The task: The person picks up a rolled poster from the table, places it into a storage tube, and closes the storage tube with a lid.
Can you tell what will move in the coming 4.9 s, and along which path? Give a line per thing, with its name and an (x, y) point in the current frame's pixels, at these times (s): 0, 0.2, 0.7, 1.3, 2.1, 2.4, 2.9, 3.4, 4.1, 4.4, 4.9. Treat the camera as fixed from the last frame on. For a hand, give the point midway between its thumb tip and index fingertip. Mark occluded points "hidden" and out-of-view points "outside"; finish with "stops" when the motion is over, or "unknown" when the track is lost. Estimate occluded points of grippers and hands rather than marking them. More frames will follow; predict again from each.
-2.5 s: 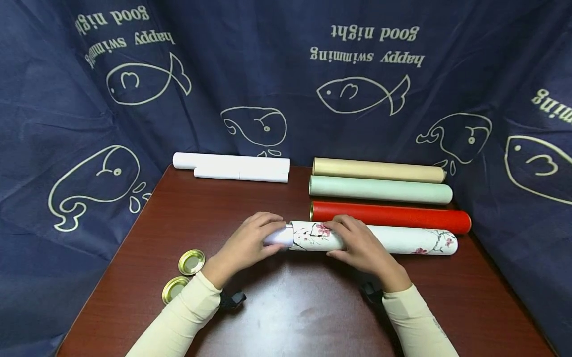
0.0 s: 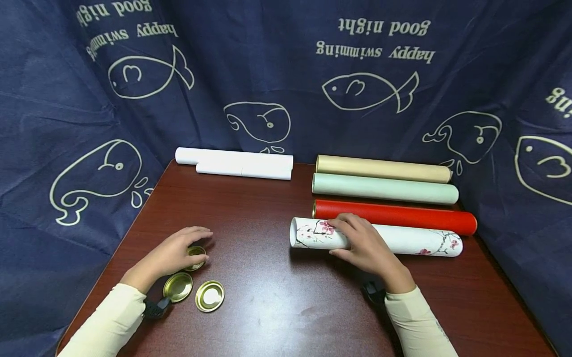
white floral storage tube: (377, 238) (375, 238) (377, 238) (378, 236) (381, 236) (383, 237) (381, 238) (380, 239) (384, 239) (403, 242) (401, 234)
gold metal lid: (195, 258) (195, 257) (197, 259) (212, 241) (274, 232) (289, 232) (292, 235) (293, 238) (299, 236) (315, 237) (314, 227)
left hand: (215, 245) (211, 254) (211, 261) (227, 243) (283, 232) (297, 233) (300, 236) (299, 239) (307, 239) (294, 239) (251, 235)

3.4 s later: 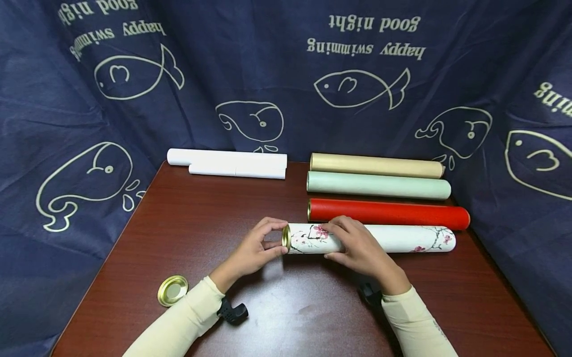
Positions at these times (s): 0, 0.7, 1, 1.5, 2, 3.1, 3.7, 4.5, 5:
white floral storage tube: (372, 239) (375, 239) (395, 241) (392, 233) (390, 229) (401, 254) stops
red storage tube: (389, 213) (389, 213) (389, 213) (389, 213) (386, 206) (389, 225) stops
gold metal lid: (286, 239) (292, 237) (308, 237) (307, 228) (306, 224) (310, 250) stops
left hand: (294, 239) (302, 238) (288, 239) (245, 235) (228, 220) (237, 181) (242, 177) (241, 181) (241, 183)
right hand: (328, 242) (334, 243) (348, 241) (353, 230) (378, 215) (365, 180) (356, 178) (352, 183) (349, 187)

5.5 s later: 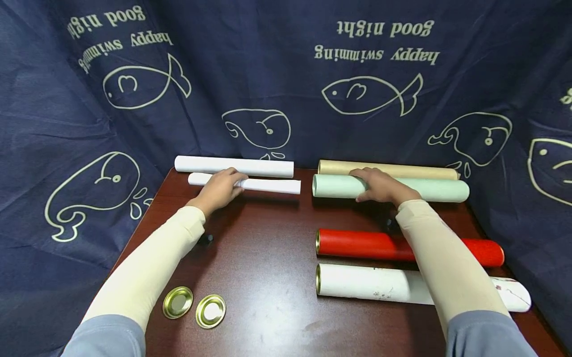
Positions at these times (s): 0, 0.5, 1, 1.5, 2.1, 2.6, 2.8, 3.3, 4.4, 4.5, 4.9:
white floral storage tube: (422, 288) (422, 288) (422, 288) (422, 288) (422, 271) (396, 231) stops
mint green storage tube: (391, 188) (423, 197) (428, 259) (423, 273) (400, 257) (380, 249) (378, 247) stops
thin rolled white poster: (244, 183) (236, 191) (232, 202) (234, 207) (235, 213) (242, 224) (244, 227) (261, 236) (269, 235) (270, 235) (270, 242)
gold metal lid: (318, 280) (318, 280) (318, 280) (318, 280) (316, 259) (314, 217) (314, 205) stops
left hand: (251, 185) (241, 192) (236, 201) (238, 208) (240, 212) (250, 222) (254, 225) (275, 232) (241, 226) (243, 226) (257, 235)
right hand: (358, 187) (372, 191) (376, 235) (371, 248) (361, 244) (346, 242) (344, 242) (337, 240) (344, 240) stops

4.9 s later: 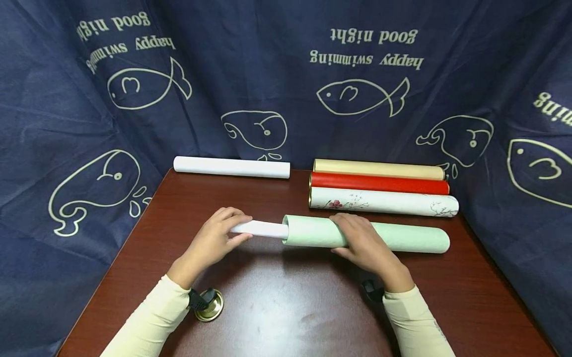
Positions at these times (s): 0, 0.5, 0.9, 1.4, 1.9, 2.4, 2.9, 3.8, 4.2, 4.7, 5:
thin rolled white poster: (270, 230) (275, 235) (274, 233) (284, 234) hidden hidden hidden hidden hidden hidden hidden
gold metal lid: (209, 305) (209, 305) (209, 305) (209, 305) (209, 305) (209, 305) (209, 305) (219, 287) (269, 232) (281, 237) (282, 237)
left hand: (256, 229) (279, 237) (268, 232) (290, 236) (264, 240) (233, 254) (231, 295) (234, 286) (277, 233) (288, 239) (291, 237)

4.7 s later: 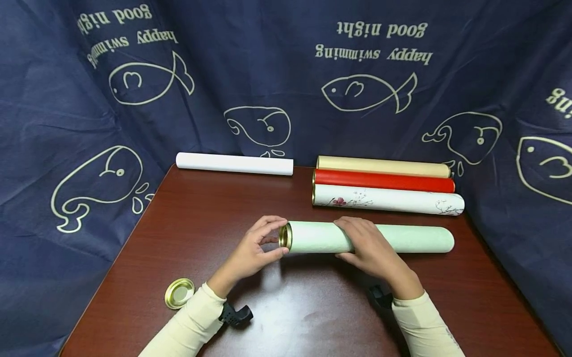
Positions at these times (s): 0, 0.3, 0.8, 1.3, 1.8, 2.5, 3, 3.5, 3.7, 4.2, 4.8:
mint green storage tube: (370, 238) (373, 237) (375, 237) (386, 229) (394, 218) stops
gold metal lid: (285, 236) (287, 235) (289, 232) (305, 228) (313, 213) stops
left hand: (292, 238) (295, 236) (298, 234) (289, 223) (238, 219) (222, 200) (233, 190) (231, 190) (231, 187) (252, 179) (254, 174)
right hand: (342, 240) (342, 239) (342, 238) (355, 231) (360, 220) (381, 201) (389, 193) (390, 190) (392, 186) (374, 175) (365, 170)

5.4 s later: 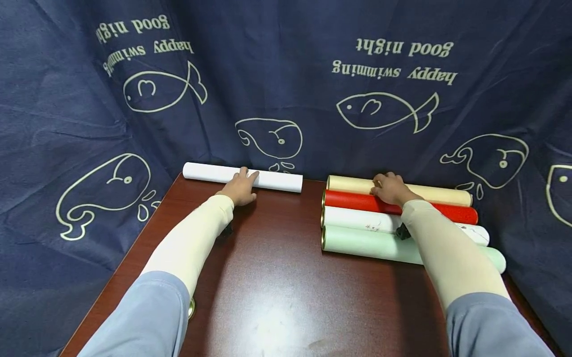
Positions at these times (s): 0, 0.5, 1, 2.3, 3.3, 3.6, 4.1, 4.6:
tan storage tube: (399, 191) (401, 193) (401, 195) hidden (404, 181) (417, 183) (439, 225) (434, 273)
long rolled white poster: (242, 178) (242, 181) (240, 185) (234, 192) (231, 204) (231, 202) (228, 206) (230, 208)
left hand: (261, 184) (257, 186) (255, 188) (249, 191) (253, 203) (252, 199) (249, 204) (252, 207)

